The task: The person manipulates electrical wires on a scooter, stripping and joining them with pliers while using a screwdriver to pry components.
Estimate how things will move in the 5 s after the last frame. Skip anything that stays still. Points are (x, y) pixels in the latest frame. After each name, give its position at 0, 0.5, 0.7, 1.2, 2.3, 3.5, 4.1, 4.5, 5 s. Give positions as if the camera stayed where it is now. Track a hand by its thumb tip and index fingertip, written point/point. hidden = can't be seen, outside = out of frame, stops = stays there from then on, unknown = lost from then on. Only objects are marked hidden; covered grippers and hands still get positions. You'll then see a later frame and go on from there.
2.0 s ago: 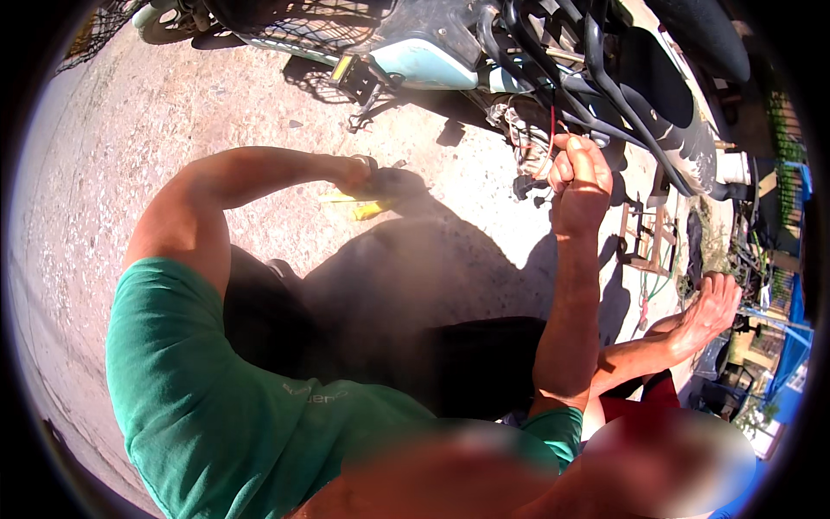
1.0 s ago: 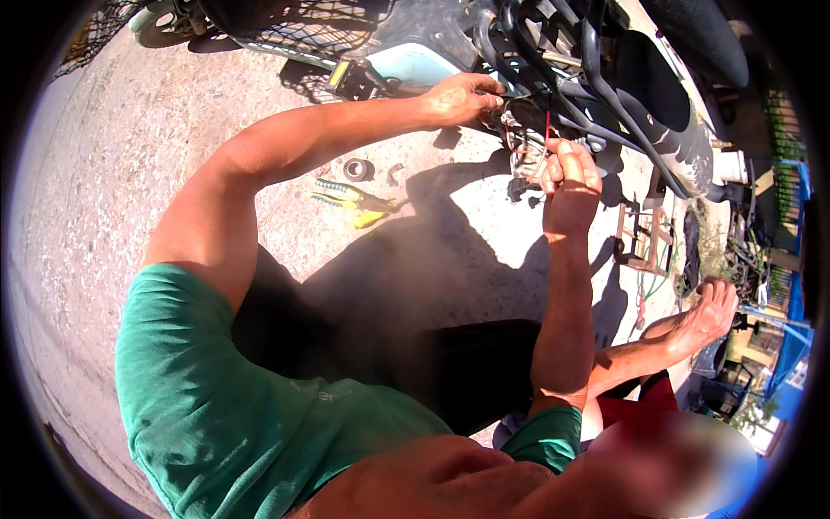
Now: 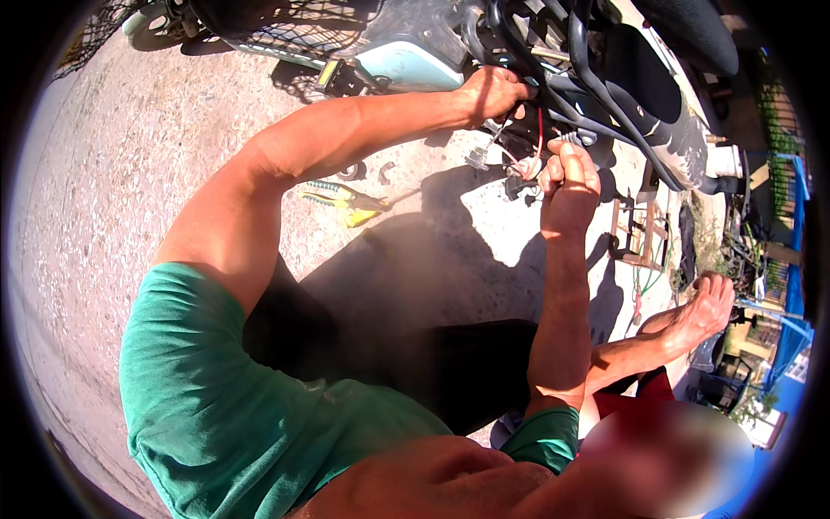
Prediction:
red and black wire bundle with plug: (527, 153) (526, 149) (528, 150) (529, 152) (514, 133) (506, 133) (511, 139) (510, 132) (517, 137)
left hand: (533, 92)/(525, 106) (528, 92)/(525, 105) (525, 89)/(527, 104) (533, 92)/(524, 105) (519, 103)/(510, 108) (513, 110)/(506, 114) (511, 94)/(507, 96) (534, 91)/(525, 101) (531, 87)/(526, 95)
right hand: (567, 146)/(552, 146) (567, 146)/(553, 145) (567, 145)/(554, 143) (552, 141)/(551, 134) (526, 102)/(525, 96) (523, 96)/(524, 96) (525, 99)/(525, 99) (525, 102)/(527, 100) (532, 107)/(533, 102)

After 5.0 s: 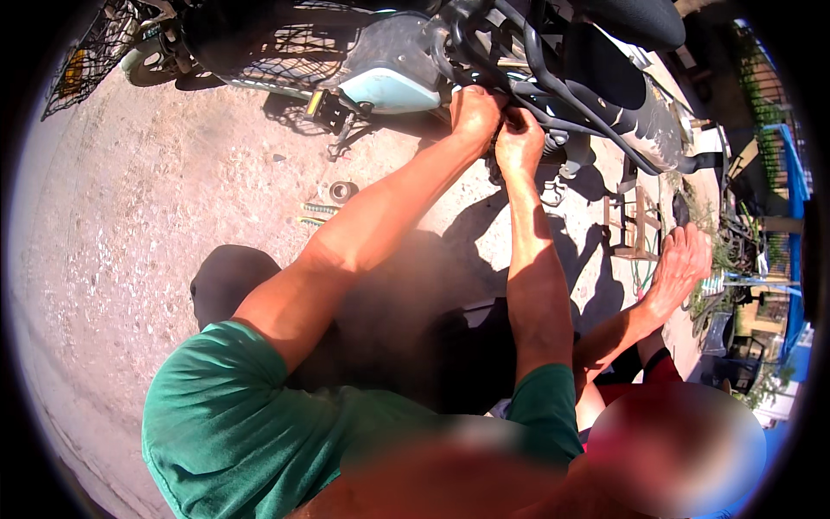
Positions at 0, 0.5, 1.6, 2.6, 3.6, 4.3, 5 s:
left hand: (503, 97)/(499, 106) (503, 100)/(499, 105) (499, 106)/(500, 115) (503, 108)/(501, 117) (493, 111)/(497, 115) stops
right hand: (506, 116)/(507, 111) (508, 117)/(507, 110) (506, 111)/(502, 114) (513, 113)/(502, 121) (492, 126)/(493, 125) (504, 103)/(499, 109) (506, 103)/(499, 114)

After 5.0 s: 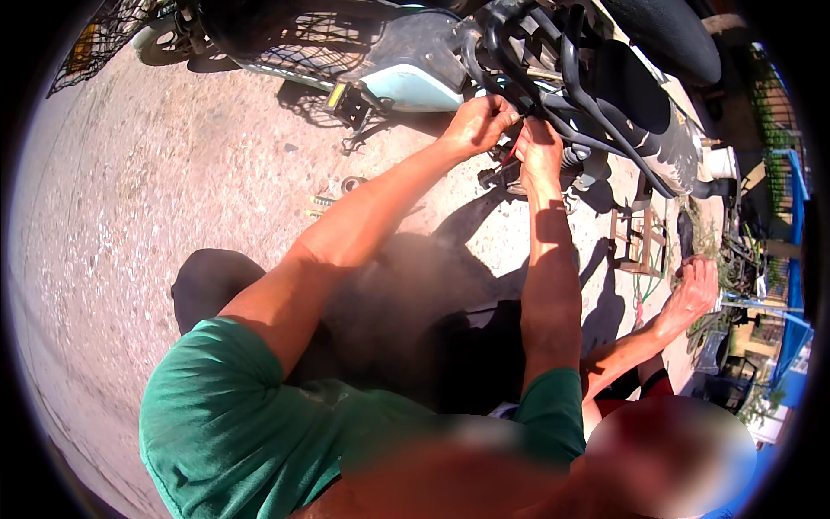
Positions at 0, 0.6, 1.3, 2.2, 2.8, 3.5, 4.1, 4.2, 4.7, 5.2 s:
left hand: (515, 118)/(508, 119) (514, 123)/(506, 127) (513, 125)/(506, 125) (512, 134)/(507, 139) (516, 139)/(507, 145) (515, 140)/(510, 140) (518, 140)/(510, 143) (518, 140)/(510, 143) (516, 127)/(514, 125) (527, 108)/(521, 109)
right hand: (531, 114)/(523, 123) (535, 118)/(526, 127) (516, 122)/(512, 122) (522, 115)/(522, 120) (531, 116)/(522, 116) (527, 115)/(526, 117) (537, 114)/(526, 115) (537, 114)/(526, 116) (531, 119)/(531, 117) (534, 122)/(535, 118)

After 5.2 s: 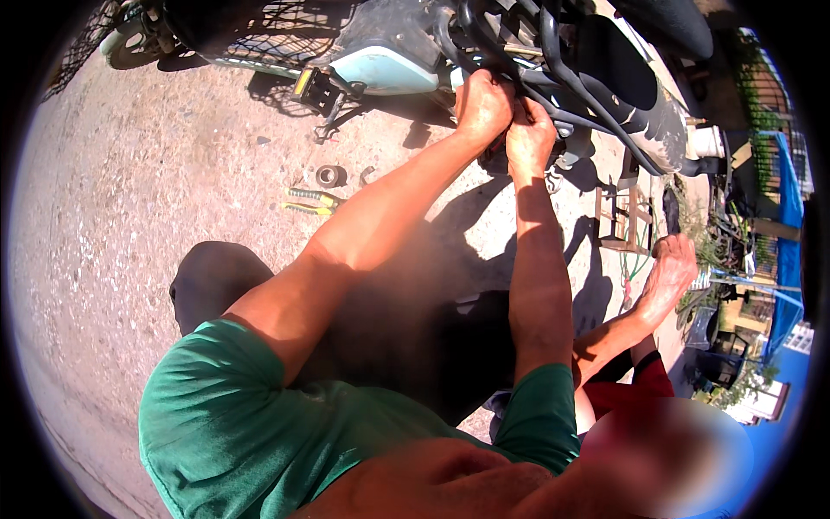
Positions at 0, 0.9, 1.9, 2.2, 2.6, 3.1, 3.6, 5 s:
red and black wire bundle with plug: (498, 149) (503, 145) (499, 150) (496, 150) (488, 148) (487, 145) (512, 131) (488, 153)
left hand: (507, 86)/(501, 88) (511, 84)/(504, 96) (506, 99)/(506, 105) (505, 103)/(506, 107) (492, 90)/(493, 97) (508, 105)/(506, 105) (510, 98)/(506, 90) (501, 105)/(508, 115)
right hand: (515, 100)/(515, 96) (515, 102)/(513, 100) (520, 96)/(507, 105) (517, 100)/(504, 107) (500, 108)/(496, 110) (496, 126)/(493, 124) (495, 131)/(499, 104) (491, 121)/(480, 123)

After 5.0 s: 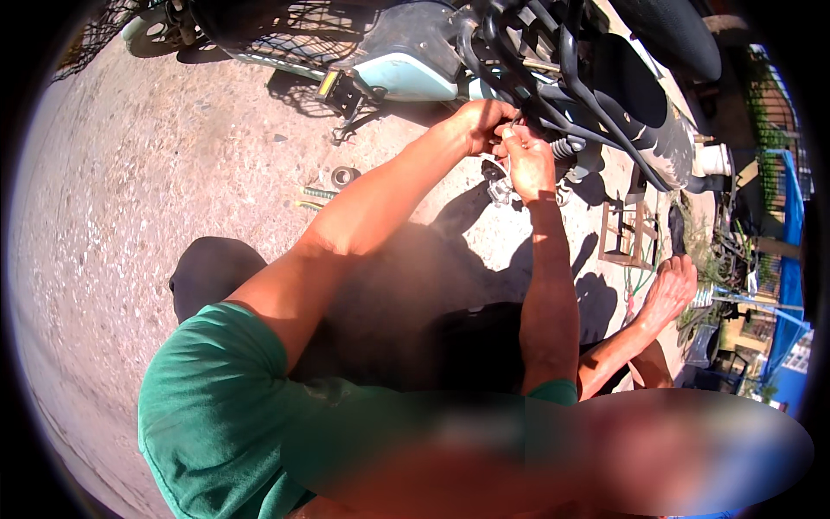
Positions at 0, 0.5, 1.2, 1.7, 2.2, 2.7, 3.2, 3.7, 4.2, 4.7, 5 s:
red and black wire bundle with plug: (501, 162) (498, 158) (502, 156) (497, 145) (499, 150) (503, 155) (492, 164) (498, 159) (502, 154) stops
left hand: (515, 116)/(521, 126) (506, 101)/(503, 100) (517, 105)/(519, 109) (516, 100)/(521, 112) (515, 104)/(512, 104) (512, 112)/(514, 108) (510, 108)/(510, 110) (505, 112)/(508, 118) (490, 117)/(491, 124) (529, 102)/(517, 103) (519, 105)/(515, 107)
right hand: (505, 131)/(494, 132) (501, 134)/(497, 134) (521, 118)/(510, 129) (527, 102)/(517, 106) (524, 101)/(525, 106) (514, 118)/(519, 120) (490, 133)/(498, 138) (509, 121)/(511, 120) (520, 117)/(523, 116) (522, 117)/(524, 116) (521, 119)/(519, 121)

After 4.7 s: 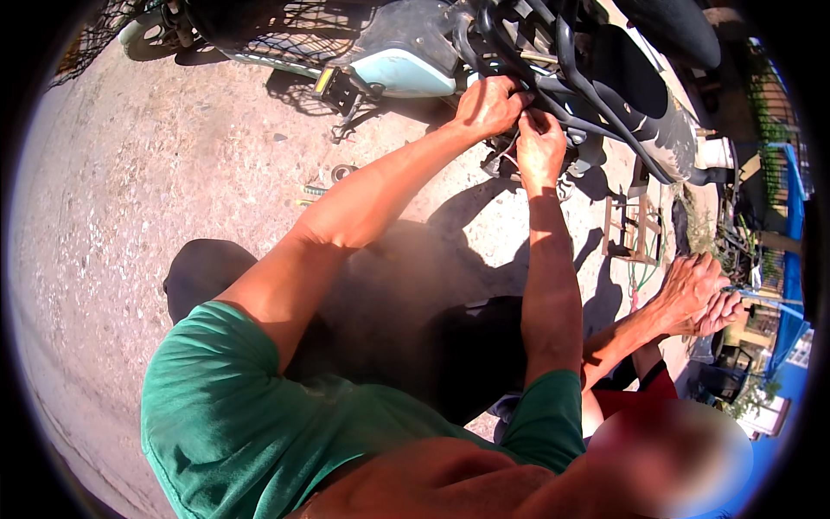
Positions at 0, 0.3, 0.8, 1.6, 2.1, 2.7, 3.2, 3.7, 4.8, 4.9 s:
left hand: (529, 95)/(517, 96) (519, 98)/(515, 100) (513, 99)/(508, 106) (514, 95)/(505, 101) (526, 103)/(515, 110) (522, 101)/(511, 107) (525, 97)/(524, 112) (515, 98)/(513, 113) (516, 93)/(524, 103) (517, 92)/(526, 102)
right hand: (523, 111)/(524, 110) (522, 112)/(519, 115) (520, 111)/(516, 118) (519, 114)/(515, 119) (520, 117)/(516, 122) (515, 120)/(513, 123) (519, 121)/(515, 124) (512, 124)/(508, 130) (519, 125)/(512, 130) (519, 127)/(512, 132)

